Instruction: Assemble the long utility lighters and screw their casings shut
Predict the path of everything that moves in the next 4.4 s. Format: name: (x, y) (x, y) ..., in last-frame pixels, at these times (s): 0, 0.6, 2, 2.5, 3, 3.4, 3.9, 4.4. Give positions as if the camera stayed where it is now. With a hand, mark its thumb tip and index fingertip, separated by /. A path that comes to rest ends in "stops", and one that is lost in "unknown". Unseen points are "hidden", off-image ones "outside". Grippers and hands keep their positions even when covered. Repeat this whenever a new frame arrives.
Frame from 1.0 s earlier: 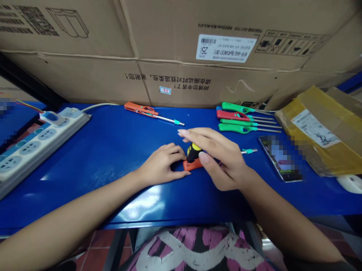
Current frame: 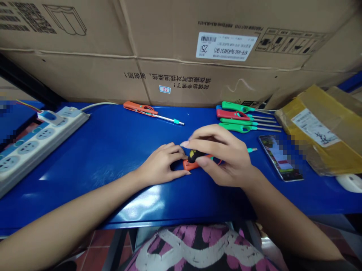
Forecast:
orange utility lighter: (195, 164) (210, 161) (201, 159) (198, 160) (195, 154) (194, 152) (188, 150) (188, 150)
black and yellow screwdriver: (194, 155) (192, 153) (200, 143) (202, 136) stops
left hand: (190, 172)/(189, 162) (190, 170)/(188, 162) (186, 167)/(184, 159) (185, 171)/(187, 153) (182, 159)/(184, 154) (178, 154)/(180, 154) (178, 153)/(176, 153) (181, 150)/(175, 159)
right hand: (197, 159)/(182, 151) (188, 161)/(181, 149) (196, 143)/(202, 131) (209, 138)/(206, 133) (215, 142)/(217, 145) (221, 150)/(219, 152) (218, 153)/(215, 148) (216, 145)/(213, 147)

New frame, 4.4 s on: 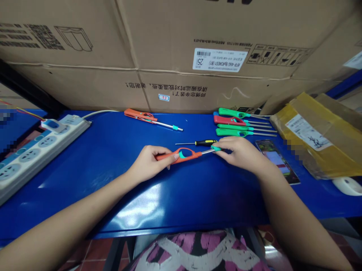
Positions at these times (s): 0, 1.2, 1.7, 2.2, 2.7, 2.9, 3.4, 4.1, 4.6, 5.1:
orange utility lighter: (187, 155) (189, 159) (192, 152) (194, 154) (195, 154) (192, 154) (206, 140) (237, 130) (234, 133) (233, 130)
left hand: (180, 156)/(174, 164) (180, 160)/(178, 164) (179, 161)/(182, 151) (181, 168)/(185, 150) (181, 166)/(186, 152) (179, 161)/(184, 156) (172, 145)/(175, 143) (164, 140)/(166, 140) (162, 140)/(164, 139) (142, 120)/(148, 111)
right hand: (214, 150)/(211, 152) (205, 159)/(197, 159) (208, 152)/(203, 150) (208, 149)/(206, 147) (208, 149)/(207, 147) (206, 153)/(203, 151) (219, 137)/(217, 136) (248, 127)/(246, 121) (234, 138)/(229, 131) (219, 138)/(217, 131)

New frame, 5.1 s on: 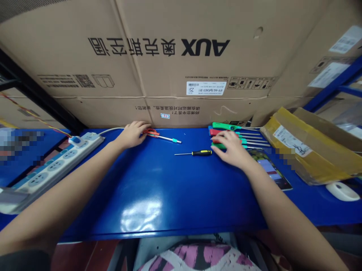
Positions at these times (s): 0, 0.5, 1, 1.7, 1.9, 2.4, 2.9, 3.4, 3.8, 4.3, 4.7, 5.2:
black and yellow screwdriver: (195, 153) (198, 153) (201, 151) (200, 163) (196, 153) stops
open orange lighter body: (150, 133) (148, 150) (153, 171) (183, 182) (182, 171) (182, 166) (185, 180) (186, 178) (186, 182) (190, 183) stops
orange casing half: hidden hidden hidden (186, 168) (174, 159) (174, 159) (174, 159) (174, 159) (174, 159) (175, 158) (175, 157) (173, 153)
teal lighter trigger: hidden hidden (154, 168) (191, 176) (191, 166) stops
metal nozzle tube with teal collar: (170, 139) (175, 148) (185, 172) (210, 176) (209, 172) (208, 163) (208, 178) (205, 177) (202, 175) (205, 165) (202, 160) (204, 162)
clear lighter fuel tank: hidden hidden hidden (173, 181) (174, 179) (176, 173) (178, 169) (178, 168) (178, 169) (175, 163) stops
left hand: (147, 135)/(152, 127) (150, 153)/(153, 148) (154, 174)/(160, 167) (180, 178)/(179, 172) (180, 180)/(179, 169) (177, 171)/(173, 165) (180, 186)/(176, 184) (178, 183)/(181, 185) (178, 185)/(180, 187) (175, 166)/(178, 163) (173, 165)/(171, 167) (171, 162)/(171, 161)
right hand: (212, 148)/(211, 142) (207, 154)/(202, 152) (205, 153)/(202, 149) (206, 182)/(208, 177) (205, 169)/(208, 174) (207, 162)/(210, 169) (204, 185)/(208, 182) (203, 182)/(208, 183) (202, 177)/(204, 183) (202, 168)/(205, 167) (202, 161)/(202, 161) (206, 164)/(204, 163)

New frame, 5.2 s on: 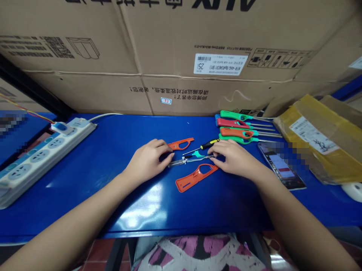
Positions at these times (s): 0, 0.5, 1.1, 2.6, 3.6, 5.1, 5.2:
open orange lighter body: (194, 178) (194, 175) (190, 175) (189, 174) (184, 173) (190, 170) (190, 170)
metal nozzle tube with teal collar: (210, 156) (217, 155) (209, 156) (220, 158) (215, 161) stops
clear lighter fuel tank: (176, 162) (176, 162) (180, 160) (178, 167) (179, 172) (180, 169) (180, 169)
left hand: (173, 155)/(173, 154) (186, 183)/(186, 178) (179, 171)/(181, 167) (180, 170)/(183, 168) (176, 177)/(182, 175) (180, 168)/(183, 169) (181, 167)/(183, 169)
right hand: (212, 157)/(210, 157) (216, 148)/(215, 151) (203, 156)/(205, 156) (217, 163)/(221, 156) (190, 178)/(194, 176) (216, 152)/(215, 151) (212, 154)/(209, 150)

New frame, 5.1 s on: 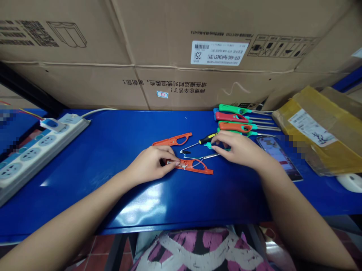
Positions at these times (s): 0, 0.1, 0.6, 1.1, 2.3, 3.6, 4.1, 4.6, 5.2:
teal lighter trigger: (208, 145) (208, 145) (208, 145) (208, 145) (208, 145) (206, 145) (206, 148) (197, 159) (193, 160)
metal nozzle tube with teal collar: (214, 155) (214, 155) (213, 157) (217, 157) (211, 164) (241, 160) stops
left hand: (178, 163)/(181, 164) (179, 163)/(181, 164) (177, 163)/(180, 164) (180, 169)/(186, 162) (181, 167)/(184, 162) (181, 157)/(185, 152) (183, 160)/(186, 159) (183, 162)/(185, 161) (185, 163)/(190, 162)
right hand: (215, 147)/(213, 146) (211, 149)/(207, 145) (211, 150)/(204, 145) (214, 158)/(212, 159) (217, 163)/(217, 168) (208, 148)/(207, 145) (208, 151)/(205, 147) (198, 164)/(194, 159) (193, 165)/(190, 162)

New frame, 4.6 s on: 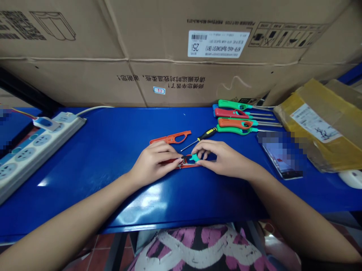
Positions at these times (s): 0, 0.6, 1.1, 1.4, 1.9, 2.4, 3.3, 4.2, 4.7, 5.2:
open orange lighter body: (186, 164) (183, 168) (183, 170) (182, 172) (186, 172) (193, 170) (189, 165) (180, 161) stops
teal lighter trigger: (194, 158) (190, 159) (191, 162) (191, 162) (196, 164) (199, 164) (195, 160) (189, 160) stops
metal nozzle tube with teal collar: (241, 158) (241, 158) (241, 158) (241, 158) (241, 158) (241, 156) (241, 151) (223, 145) stops
left hand: (181, 161)/(183, 159) (182, 162)/(188, 160) (183, 164)/(187, 162) (182, 165)/(187, 162) (188, 180)/(191, 164) (189, 176)/(196, 165) (185, 170)/(191, 160) (183, 162)/(189, 158) stops
right hand: (197, 162)/(193, 157) (192, 164)/(188, 161) (191, 167)/(189, 165) (194, 167)/(190, 164) (200, 166)/(197, 166) (203, 167)/(200, 167) (198, 163)/(196, 159) (188, 165)/(194, 157) (190, 161)/(189, 159) (189, 157)/(188, 163)

